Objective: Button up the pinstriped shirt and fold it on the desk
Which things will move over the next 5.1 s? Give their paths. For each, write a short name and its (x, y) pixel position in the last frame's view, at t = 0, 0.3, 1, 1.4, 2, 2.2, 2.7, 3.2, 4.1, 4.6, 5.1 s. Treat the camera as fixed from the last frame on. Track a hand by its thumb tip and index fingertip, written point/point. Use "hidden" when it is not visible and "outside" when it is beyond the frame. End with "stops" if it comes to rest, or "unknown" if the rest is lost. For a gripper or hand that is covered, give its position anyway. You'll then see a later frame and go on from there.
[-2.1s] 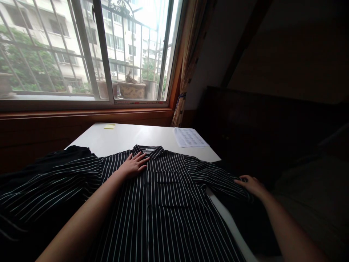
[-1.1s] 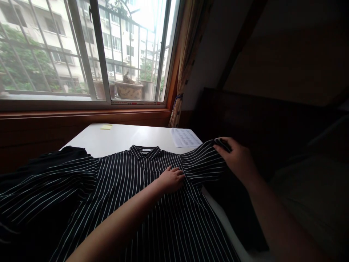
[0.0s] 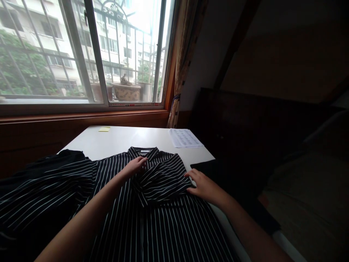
black pinstriped shirt: (144, 207) (144, 207) (144, 207) (144, 206) (144, 207) (146, 218) (147, 220) (145, 204) stops
left hand: (149, 159)/(148, 162) (150, 184)/(151, 168) (147, 183)/(149, 172) (144, 190)/(147, 182) (148, 188)/(155, 177) (157, 204)/(163, 185) (156, 203)/(163, 187) (142, 169)/(145, 165) (135, 160)/(135, 153) stops
right hand: (190, 188)/(184, 178) (197, 193)/(189, 185) (190, 173)/(186, 164) (168, 167)/(173, 160) (168, 167)/(171, 160) (163, 169)/(168, 160) (167, 166)/(172, 157) (165, 159)/(165, 154) (157, 157)/(158, 152) (161, 156)/(164, 149) (140, 174)/(141, 163)

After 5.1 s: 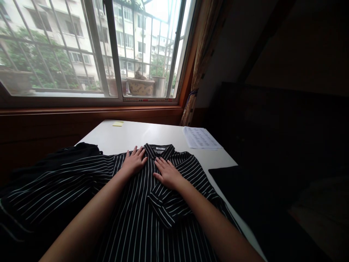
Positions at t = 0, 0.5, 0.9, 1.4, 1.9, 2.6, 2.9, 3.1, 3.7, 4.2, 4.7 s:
black pinstriped shirt: (157, 205) (156, 206) (160, 206) (161, 207) (161, 212) (165, 211) (164, 211) (163, 211) (159, 211) stops
left hand: (146, 158)/(146, 150) (163, 163)/(167, 156) (178, 161)/(180, 155) (180, 161)/(180, 154) (188, 193)/(192, 181) (170, 236)/(182, 214) (169, 239)/(182, 218) (164, 227)/(174, 206) (134, 162)/(131, 155) (147, 165)/(150, 158) (146, 164)/(148, 157)
right hand: (153, 174)/(154, 162) (182, 161)/(181, 155) (184, 171)/(186, 163) (186, 174)/(189, 164) (186, 173)/(190, 164) (186, 185)/(187, 171) (190, 185)/(191, 172) (191, 183)/(193, 171) (189, 183)/(191, 171) (177, 178)/(181, 167) (178, 179)/(180, 168)

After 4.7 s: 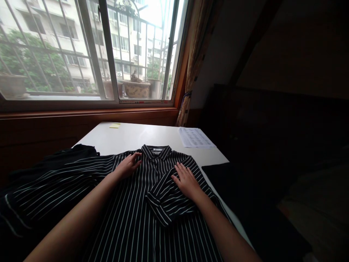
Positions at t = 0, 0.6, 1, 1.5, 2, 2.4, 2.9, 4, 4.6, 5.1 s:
black pinstriped shirt: (155, 205) (155, 205) (155, 205) (155, 205) (159, 209) (156, 211) (155, 209) (153, 209) (152, 206) (155, 213)
left hand: (142, 163)/(144, 156) (142, 158)/(142, 150) (142, 158)/(142, 150) (141, 157)/(144, 151) (169, 235)/(182, 214) (150, 213)/(160, 197) (132, 173)/(133, 163) (85, 175)/(86, 161) (26, 179)/(19, 181) (82, 143)/(86, 131)
right hand: (173, 176)/(175, 166) (173, 176)/(176, 166) (173, 176)/(177, 166) (173, 176)/(177, 165) (186, 187)/(187, 174) (190, 191)/(190, 176) (180, 178)/(185, 167) (176, 173)/(181, 164) (176, 173)/(180, 164) unknown

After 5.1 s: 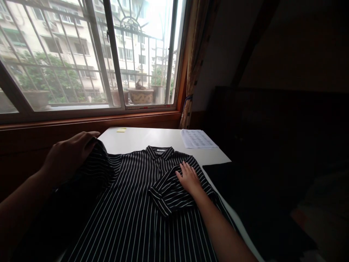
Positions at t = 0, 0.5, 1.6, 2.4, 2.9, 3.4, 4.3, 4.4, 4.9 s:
black pinstriped shirt: (155, 202) (157, 203) (150, 205) (146, 203) (143, 202) (141, 203) (154, 210) stops
left hand: (96, 143)/(98, 133) (150, 194)/(158, 180) (102, 191)/(112, 182) (103, 201)/(118, 192) (114, 213)/(120, 196) (116, 207)/(123, 199) (118, 209)/(124, 196) (119, 205)/(124, 195) (153, 167)/(158, 164)

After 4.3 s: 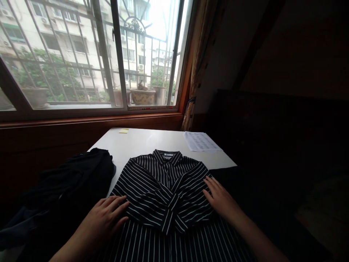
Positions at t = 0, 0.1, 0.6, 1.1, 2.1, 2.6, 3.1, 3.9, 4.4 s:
black pinstriped shirt: (164, 217) (164, 216) (164, 215) (169, 212) (172, 209) (170, 210) stops
left hand: (126, 217)/(131, 202) (127, 212)/(132, 201) (161, 171)/(166, 168) (179, 154)/(177, 150) (180, 151)/(178, 148) (182, 159)/(185, 154) (187, 164)/(189, 158) (184, 163)/(186, 159) (157, 164)/(159, 161)
right hand: (203, 191)/(202, 181) (199, 181)/(197, 172) (180, 165)/(180, 159) (186, 165)/(185, 160) (187, 167)/(190, 161) (187, 167)/(192, 161) (191, 168)/(194, 162) (190, 167)/(193, 161) (186, 167)/(187, 162)

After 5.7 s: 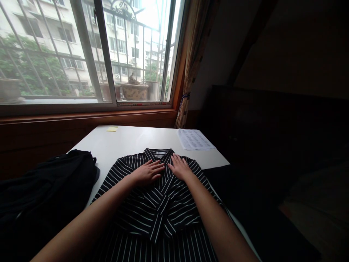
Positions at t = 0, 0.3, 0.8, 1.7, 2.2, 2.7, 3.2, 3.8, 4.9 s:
black pinstriped shirt: (159, 218) (159, 218) (158, 218) (156, 219) (158, 224) (158, 222) (152, 203) (152, 193) (154, 203)
left hand: (159, 175)/(165, 168) (155, 171)/(159, 162) (155, 171)/(159, 162) (155, 171)/(159, 161) (161, 183)/(166, 172) (124, 211)/(132, 192) (126, 186)/(131, 173) (128, 173)/(132, 162) outside/(103, 251)

